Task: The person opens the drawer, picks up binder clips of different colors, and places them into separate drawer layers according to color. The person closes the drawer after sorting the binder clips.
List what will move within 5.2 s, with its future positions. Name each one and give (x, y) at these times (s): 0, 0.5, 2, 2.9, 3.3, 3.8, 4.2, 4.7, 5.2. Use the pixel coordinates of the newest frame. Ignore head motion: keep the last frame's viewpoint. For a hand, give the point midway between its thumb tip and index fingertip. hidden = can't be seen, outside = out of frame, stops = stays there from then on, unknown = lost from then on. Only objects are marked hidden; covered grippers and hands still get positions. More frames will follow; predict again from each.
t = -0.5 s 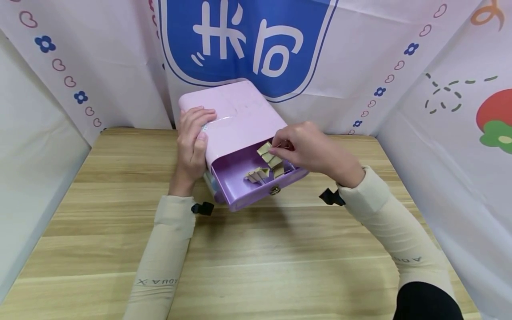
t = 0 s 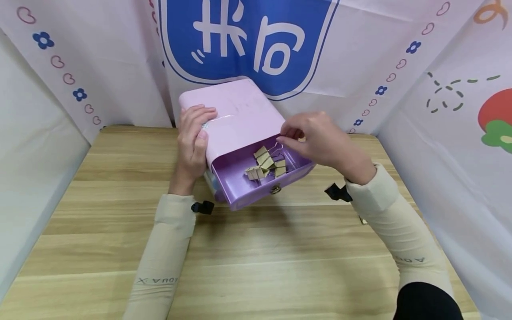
yellow binder clip: (363, 220) (363, 220) (363, 220) (367, 213) (366, 213) (364, 208) (358, 197) (354, 174) (350, 155)
right hand: (273, 142) (307, 145) (352, 190) (358, 216) (358, 219) (354, 213) (346, 203) (343, 179) (339, 161)

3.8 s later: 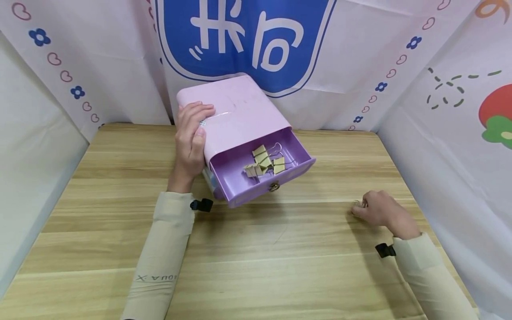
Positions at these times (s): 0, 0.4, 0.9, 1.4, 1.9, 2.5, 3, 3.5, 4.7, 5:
yellow binder clip: (363, 205) (357, 194) (352, 172) (349, 152) (336, 137) (300, 141) (256, 158) (235, 173) (245, 182) (245, 182)
right hand: (353, 210) (346, 200) (342, 177) (338, 158) (326, 143) (290, 148) (247, 161) (229, 175) (271, 160) (283, 174)

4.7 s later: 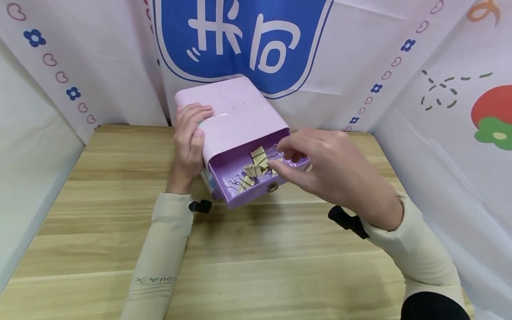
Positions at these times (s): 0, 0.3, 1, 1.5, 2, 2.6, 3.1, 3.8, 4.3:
purple plastic drawer: (260, 171) (260, 171) (260, 171) (261, 172) (260, 172) (259, 167) (255, 160) (252, 153) (249, 150)
right hand: (270, 161) (282, 174) (274, 192) (268, 194) (268, 196) (265, 188) (258, 177) (250, 165) (248, 162)

